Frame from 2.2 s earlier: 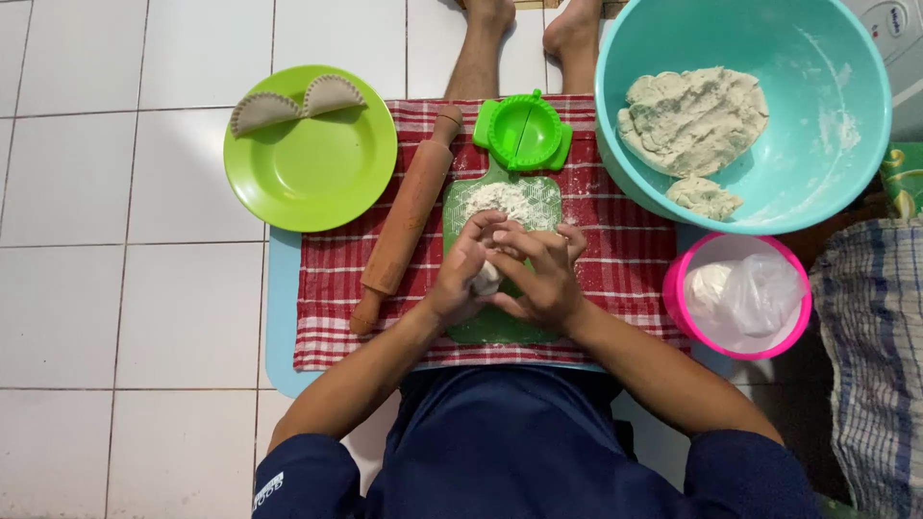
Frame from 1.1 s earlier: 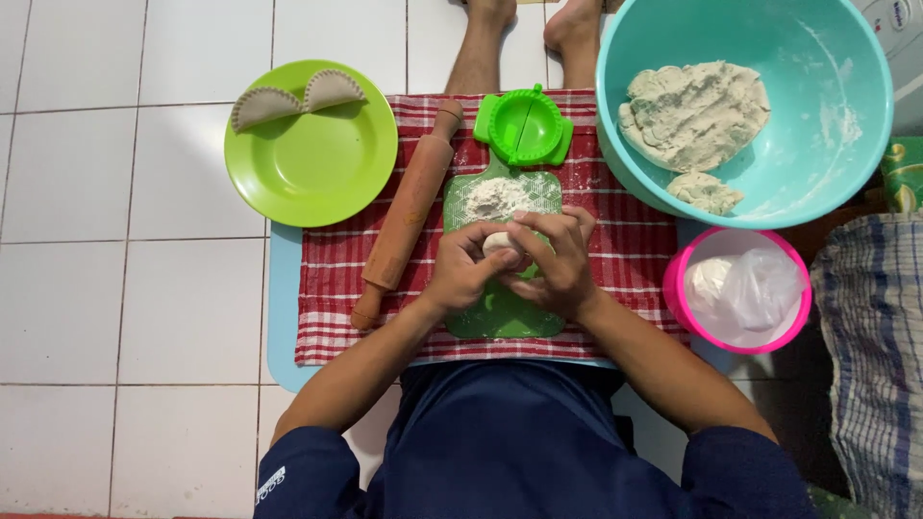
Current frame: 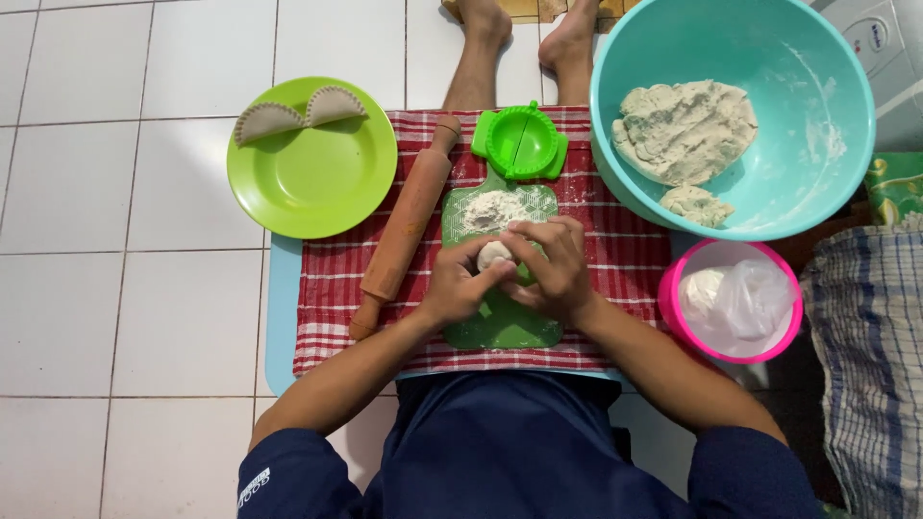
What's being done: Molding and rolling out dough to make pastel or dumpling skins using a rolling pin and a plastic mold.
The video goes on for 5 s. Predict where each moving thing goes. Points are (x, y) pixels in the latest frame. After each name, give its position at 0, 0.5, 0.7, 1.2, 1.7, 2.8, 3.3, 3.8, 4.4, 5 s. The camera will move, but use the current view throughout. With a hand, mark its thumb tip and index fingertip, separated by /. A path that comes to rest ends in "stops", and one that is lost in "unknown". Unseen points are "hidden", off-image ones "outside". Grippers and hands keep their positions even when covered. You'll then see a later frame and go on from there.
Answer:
small piece of white dough: (495, 257) (499, 264) (498, 261) (501, 281) (499, 271) (494, 265) (493, 260) (506, 265) (513, 248) (521, 247)
left hand: (512, 264)/(511, 241) (501, 254)/(508, 235) (498, 251)/(492, 247) (494, 258)/(511, 259) (497, 256)/(503, 249) (503, 262)/(507, 246) (508, 268)/(507, 241) (499, 253)/(506, 244) (511, 253)/(510, 243) (520, 256)/(517, 233)
right hand: (496, 260)/(500, 232) (490, 281)/(506, 235) (497, 274)/(504, 241) (504, 299)/(498, 255) (499, 286)/(499, 249) (497, 275)/(500, 248) (496, 271)/(499, 249) (491, 295)/(502, 244) (511, 258)/(512, 245) (514, 255)/(523, 248)

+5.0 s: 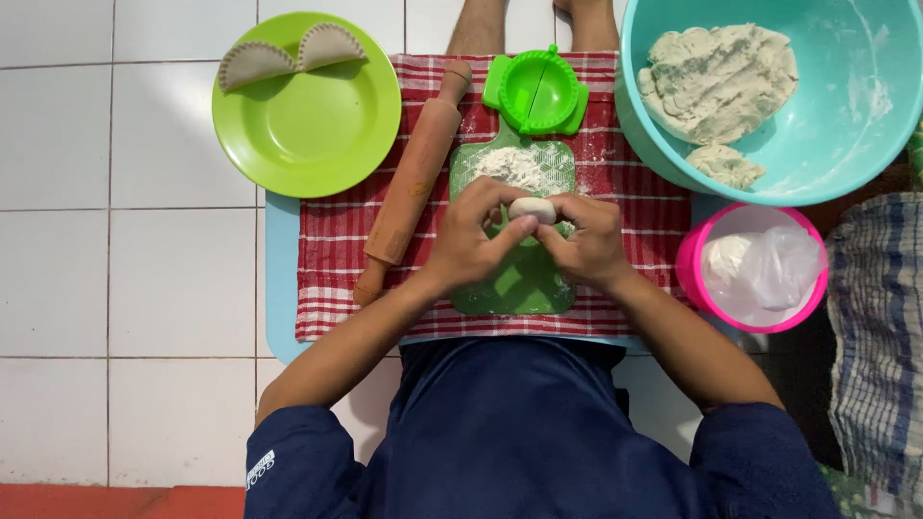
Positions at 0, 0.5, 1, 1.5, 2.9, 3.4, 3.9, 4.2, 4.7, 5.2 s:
small piece of white dough: (532, 212) (515, 217) (509, 207) (514, 205) (512, 212) (503, 212) (498, 209) (491, 214) (451, 186) (474, 189)
left hand: (531, 222)/(529, 197) (516, 224)/(515, 203) (509, 208)/(506, 205) (513, 224)/(509, 204) (504, 209)/(504, 205) (512, 219)/(504, 195) (492, 215)/(488, 194) (489, 213)/(486, 201) (458, 192)/(441, 144) (438, 177)/(465, 174)
right hand: (525, 221)/(534, 213) (523, 207)/(522, 220) (512, 210)/(517, 223) (519, 214)/(519, 205) (518, 225)/(521, 204) (513, 228)/(518, 220) (508, 217)/(511, 204) (503, 222)/(509, 210) (476, 227)/(492, 152) (495, 197)/(488, 173)

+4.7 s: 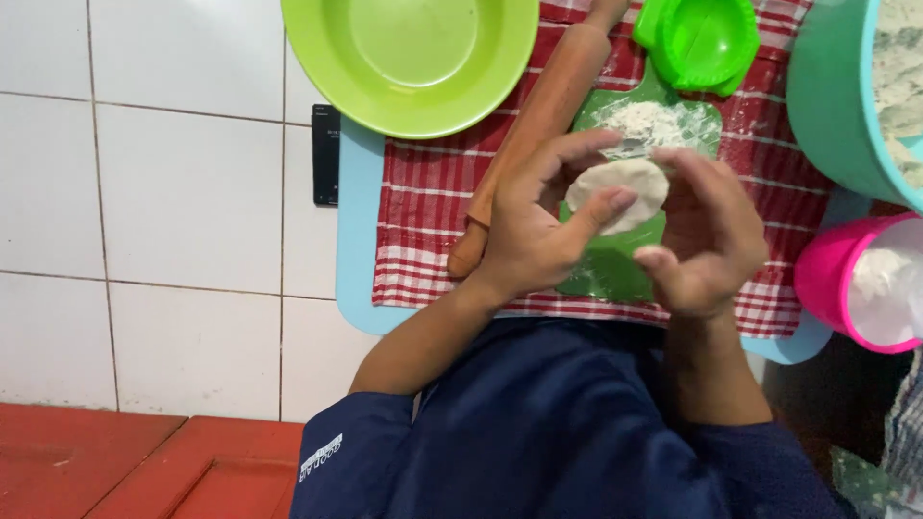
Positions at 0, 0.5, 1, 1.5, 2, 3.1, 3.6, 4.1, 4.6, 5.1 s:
small piece of white dough: (617, 195) (625, 193) (648, 167) (713, 198) (646, 190) (652, 192) (665, 212) (677, 218) (686, 226) (690, 210)
left hand: (625, 204)/(615, 137) (604, 182)/(623, 174) (656, 190)/(639, 140) (694, 174)/(700, 165) (711, 211)/(690, 166) (678, 203)/(668, 142) (696, 243)/(703, 156) (685, 234)/(683, 213) (690, 240)/(691, 212) (685, 188)/(690, 171)
right hand: (639, 252)/(675, 156) (633, 197)/(644, 173) (663, 168)/(673, 142) (708, 206)/(732, 171) (713, 221)/(755, 182) (680, 217)/(712, 191) (669, 227)/(687, 195) (690, 235)/(694, 198) (686, 230)/(708, 203) (670, 223)/(703, 185)

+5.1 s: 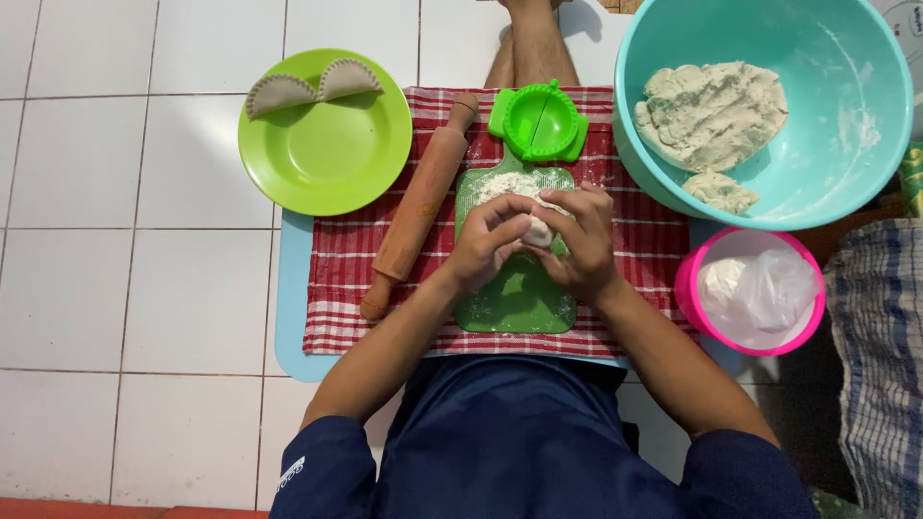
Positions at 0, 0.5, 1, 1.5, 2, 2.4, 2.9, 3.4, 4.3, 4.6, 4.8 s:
small piece of white dough: (537, 231) (534, 221) (529, 245) (539, 242) (540, 230) (544, 234) (544, 217) (545, 225) (540, 222) (541, 220) (535, 211)
left hand: (529, 214)/(540, 204) (530, 221)/(533, 202) (539, 237)/(544, 215) (547, 249)/(541, 219) (535, 219)/(545, 206) (534, 214)/(542, 211) (544, 220)/(541, 191) (539, 226)/(545, 210) (556, 248)/(542, 193) (549, 235)/(539, 211) (547, 227)/(536, 198)
right hand: (516, 240)/(533, 208) (527, 238)/(540, 199) (518, 239)/(523, 217) (524, 235)/(532, 214) (528, 244)/(535, 204) (525, 250)/(533, 210) (544, 224)/(548, 205) (532, 237)/(545, 227) (528, 235)/(542, 203) (531, 255)/(544, 178) (552, 216)/(540, 204)

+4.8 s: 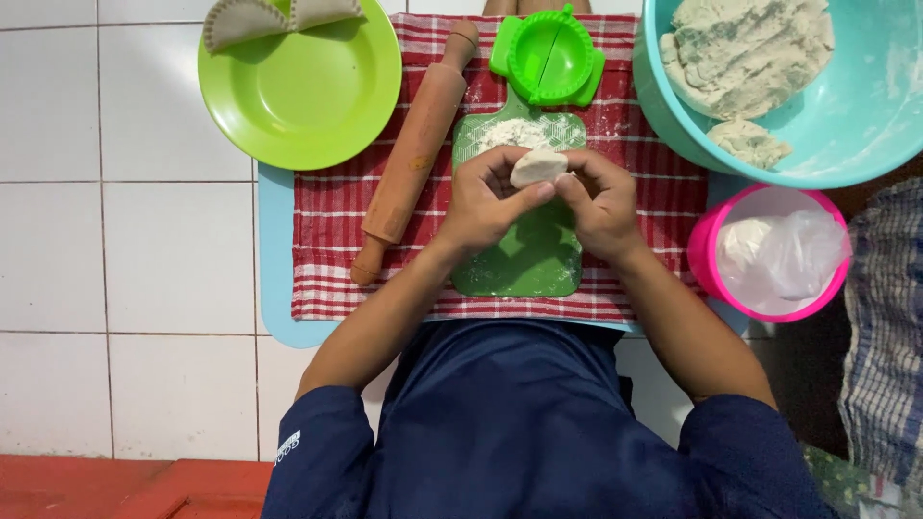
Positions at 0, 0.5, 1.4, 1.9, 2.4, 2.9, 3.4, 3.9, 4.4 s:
small piece of white dough: (539, 170) (547, 173) (535, 183) (530, 204) (540, 202) (541, 193) (537, 192) (536, 201) (537, 206)
left hand: (553, 188)/(541, 155) (542, 171)/(544, 160) (525, 193)/(528, 180) (540, 215)/(536, 166) (531, 202)/(530, 206) (537, 199)/(540, 180) (533, 202)/(530, 180) (531, 205)/(528, 190) (536, 203)/(530, 192)
right hand: (558, 175)/(545, 162) (540, 183)/(550, 157) (540, 195)/(539, 186) (538, 209)/(539, 208) (543, 207)/(538, 208) (549, 195)/(545, 200) (544, 204)/(540, 188) (539, 216)/(538, 182) (542, 221)/(540, 198)

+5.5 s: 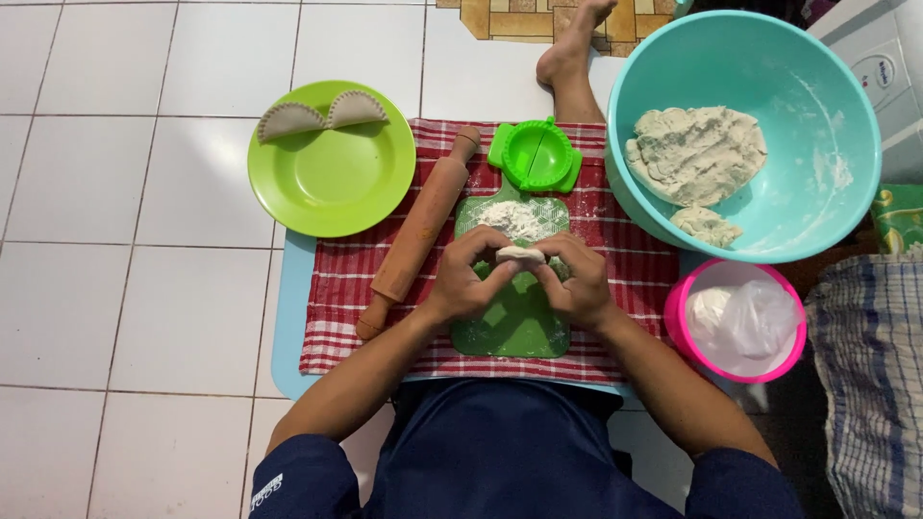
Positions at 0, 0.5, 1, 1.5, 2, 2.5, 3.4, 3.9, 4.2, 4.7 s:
small piece of white dough: (521, 257) (520, 254) (522, 265) (518, 275) (523, 267) (523, 267) (516, 264) (506, 261) (501, 260) (512, 277)
left hand: (521, 263)/(516, 252) (531, 274)/(521, 224) (526, 269)/(516, 264) (518, 276)/(521, 265) (519, 265)/(525, 254) (514, 257)/(508, 272) (517, 263)/(508, 271) (512, 259)/(501, 267) (515, 262)/(503, 271) (522, 278)/(510, 283)
right hand: (529, 260)/(529, 250) (532, 254)/(531, 258) (525, 269)/(531, 275) (526, 270)/(527, 283) (530, 265)/(529, 264) (529, 271)/(526, 266) (527, 274)/(524, 262) (600, 213)/(598, 208) (766, 317)/(662, 288) (824, 168)/(672, 158)

